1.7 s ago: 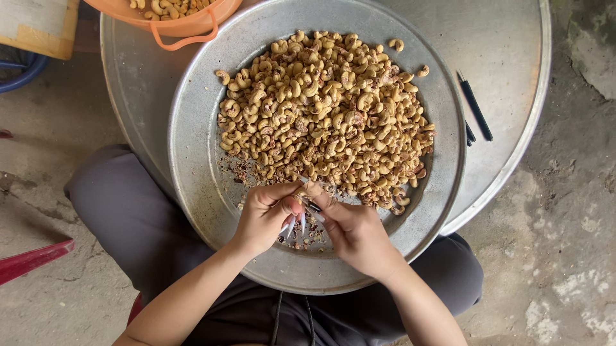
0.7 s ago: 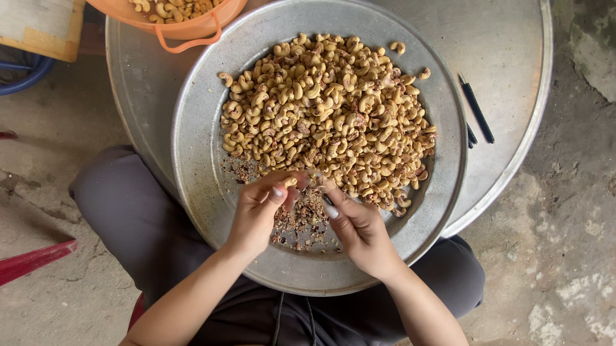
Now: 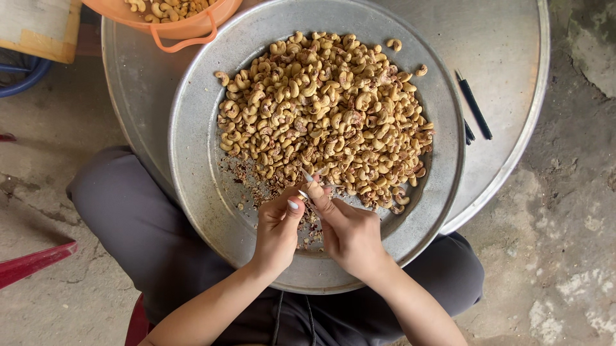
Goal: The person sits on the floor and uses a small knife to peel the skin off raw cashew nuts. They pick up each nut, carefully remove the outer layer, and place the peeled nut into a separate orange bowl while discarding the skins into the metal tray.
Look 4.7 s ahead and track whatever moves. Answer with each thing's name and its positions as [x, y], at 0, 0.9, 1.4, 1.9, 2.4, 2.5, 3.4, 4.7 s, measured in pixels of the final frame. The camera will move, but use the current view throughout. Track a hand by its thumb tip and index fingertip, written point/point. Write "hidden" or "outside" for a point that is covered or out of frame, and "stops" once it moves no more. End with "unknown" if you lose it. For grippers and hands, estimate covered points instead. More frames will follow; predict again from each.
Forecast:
small black-handled knife: [313, 205] [315, 203] [317, 203] [311, 200] [329, 192] [326, 194] [317, 199] [313, 200]
cashew nut: [300, 197] [300, 197] [303, 194] [285, 184] [270, 176] hidden hidden hidden
left hand: [302, 196]/[323, 177] [305, 195]/[332, 184] [294, 193]/[317, 201] [293, 186]/[322, 173] [261, 170]/[275, 158] [269, 158]/[275, 152] [300, 190]/[310, 185] [303, 195]/[301, 175]
right hand: [325, 210]/[311, 182] [323, 214]/[312, 182] [324, 207]/[310, 179] [316, 206]/[304, 173] [338, 201]/[325, 177] [332, 204]/[323, 184] [321, 209]/[309, 187] [320, 209]/[307, 183]

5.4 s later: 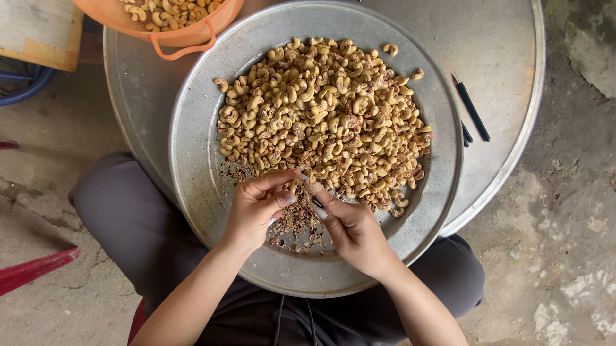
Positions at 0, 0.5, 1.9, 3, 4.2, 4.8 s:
small black-handled knife: [317, 202] [311, 206] [337, 188] [336, 187] [327, 193] [315, 206]
cashew nut: hidden hidden hidden hidden [298, 177] [297, 191]
left hand: [298, 194]/[298, 173] [303, 198]/[303, 181] [259, 170]/[269, 160] [291, 172]/[301, 176] [294, 183]/[306, 169] [306, 194]/[309, 180]
right hand: [321, 212]/[307, 185] [321, 213]/[307, 184] [341, 197]/[328, 174] [332, 196]/[324, 161] [327, 199]/[314, 165] [321, 214]/[311, 181]

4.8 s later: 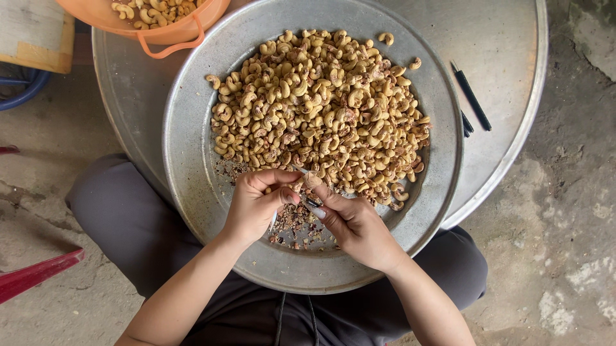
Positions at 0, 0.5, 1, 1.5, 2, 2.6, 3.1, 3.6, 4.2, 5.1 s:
left hand: [304, 191]/[306, 177] [301, 190]/[303, 180] [300, 191]/[302, 182] [300, 192]/[301, 184] stops

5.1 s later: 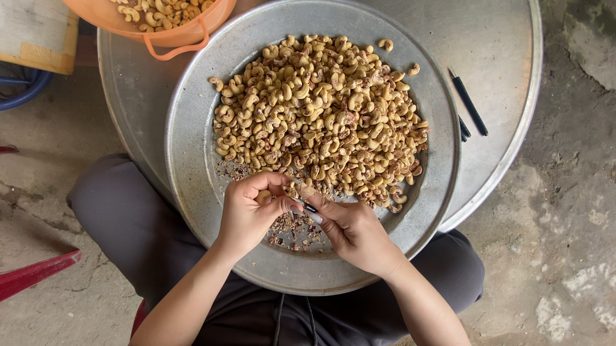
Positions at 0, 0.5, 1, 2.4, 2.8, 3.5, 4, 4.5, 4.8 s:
small black-handled knife: [310, 208] [310, 211] [308, 212] [305, 213] [306, 210] [308, 209] [309, 204] [351, 179] [351, 183]
cashew nut: [291, 191] [294, 195] [292, 197] [286, 201] [289, 202] [290, 194] [288, 197] [345, 209] hidden
left hand: [303, 200]/[298, 188] [306, 201]/[302, 191] [304, 206]/[301, 197] [294, 206]/[288, 201] [299, 212]/[294, 205] [290, 193]/[294, 199] [285, 193]/[291, 203] [341, 204]/[340, 202] [341, 208]/[338, 211]
right hand: [318, 216]/[303, 186] [319, 217]/[304, 183] [316, 217]/[300, 183] [313, 218]/[297, 192] [319, 214]/[299, 191] [314, 217]/[303, 185] [316, 213]/[304, 184] [356, 187]/[343, 166] [352, 187]/[338, 169]

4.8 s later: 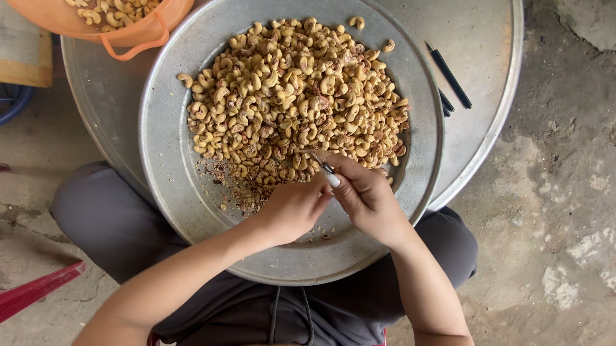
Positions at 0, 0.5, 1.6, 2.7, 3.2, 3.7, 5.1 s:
small black-handled knife: [327, 168] [294, 188] [289, 195] [287, 199] [292, 197] [302, 182] [288, 193]
cashew nut: hidden [271, 173] [273, 180] [273, 186] [272, 182] hidden hidden
left hand: [327, 195]/[325, 198] [262, 168]/[278, 167] [274, 182]/[283, 186] [269, 189]/[288, 182] [267, 185]/[283, 178] [244, 137]/[235, 126] [273, 193]/[279, 180]
right hand: [328, 173]/[314, 155] [297, 194]/[282, 174] [297, 202]/[278, 172] [295, 206]/[276, 175] [305, 202]/[281, 176] [304, 185]/[288, 178] [297, 200]/[281, 173]

